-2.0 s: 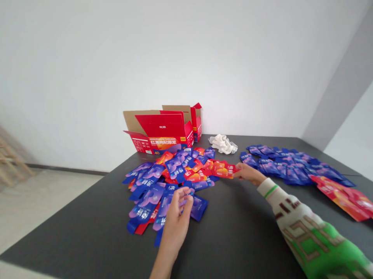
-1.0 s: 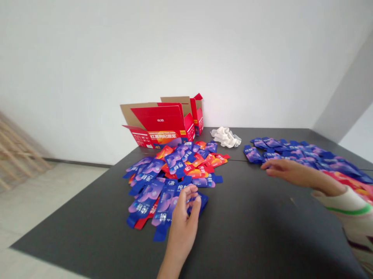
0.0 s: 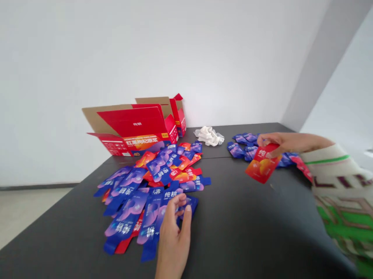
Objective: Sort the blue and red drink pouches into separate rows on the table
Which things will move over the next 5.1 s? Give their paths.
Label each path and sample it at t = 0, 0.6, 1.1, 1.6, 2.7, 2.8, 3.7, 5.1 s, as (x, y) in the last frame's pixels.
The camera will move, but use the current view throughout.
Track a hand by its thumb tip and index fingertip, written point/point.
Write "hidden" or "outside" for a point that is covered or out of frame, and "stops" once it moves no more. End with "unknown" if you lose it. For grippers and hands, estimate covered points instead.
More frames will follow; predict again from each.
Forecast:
red drink pouch: (263, 164) (326, 188) stops
red drink pouch: (186, 175) (186, 175) (186, 175) (210, 184) (193, 192) (193, 192) (205, 201) (200, 194)
red drink pouch: hidden hidden hidden hidden hidden (197, 159) (204, 186) (208, 199)
left hand: (189, 206)/(185, 198) (210, 191)/(206, 184) (187, 178)/(186, 170) (208, 182)/(202, 173) (180, 172)/(185, 181) (180, 172)/(185, 183) (197, 176)/(196, 180) (198, 180)/(198, 179)
right hand: (268, 156)/(264, 151) (296, 162)/(283, 153) (200, 178)/(199, 171) (207, 173)/(209, 172) unknown

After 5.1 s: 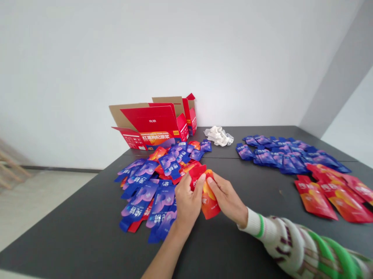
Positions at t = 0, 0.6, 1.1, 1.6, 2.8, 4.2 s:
red drink pouch: (210, 195) (270, 183) (302, 177) (305, 170) hidden hidden
red drink pouch: (188, 170) (188, 170) (188, 170) (188, 170) (201, 161) (191, 192)
red drink pouch: hidden hidden hidden hidden (185, 171) (214, 174)
left hand: (202, 176)/(202, 175) (210, 181)/(209, 173) (209, 182)/(208, 172) (208, 183)/(208, 172) (194, 172)/(190, 169) (200, 176)/(203, 168)

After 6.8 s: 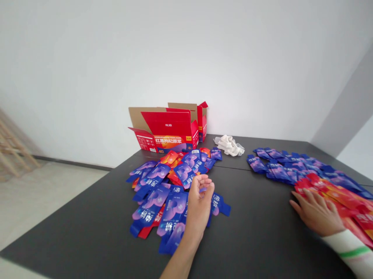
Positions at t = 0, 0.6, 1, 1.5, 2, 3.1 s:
blue drink pouch: (199, 168) (199, 168) (199, 169) (197, 167) (199, 168) (196, 189)
left hand: (213, 183)/(208, 178) (188, 177)/(184, 173) (185, 178)/(180, 174) (185, 178)/(181, 174) (203, 179)/(191, 165) (191, 174)/(197, 178)
right hand: (292, 202)/(293, 194) (229, 198)/(224, 192) (199, 176)/(200, 163) (199, 166)/(202, 167) (204, 167)/(209, 166) unknown

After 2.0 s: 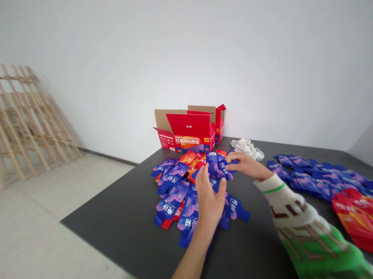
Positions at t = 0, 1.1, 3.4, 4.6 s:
blue drink pouch: (219, 169) (215, 190) (286, 162) hidden
left hand: (223, 180)/(212, 166) (212, 174)/(217, 179) (233, 186)/(230, 183) (212, 179)/(210, 175)

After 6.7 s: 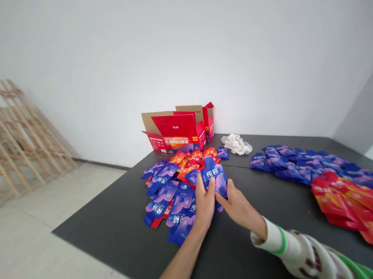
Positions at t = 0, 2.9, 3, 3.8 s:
blue drink pouch: (222, 153) (226, 146) (226, 149) (223, 203)
left hand: (212, 177)/(203, 169) (206, 175)/(206, 173) (209, 174)/(209, 171) (217, 178)/(219, 194)
right hand: (216, 193)/(222, 190) (223, 148)/(224, 150) unknown

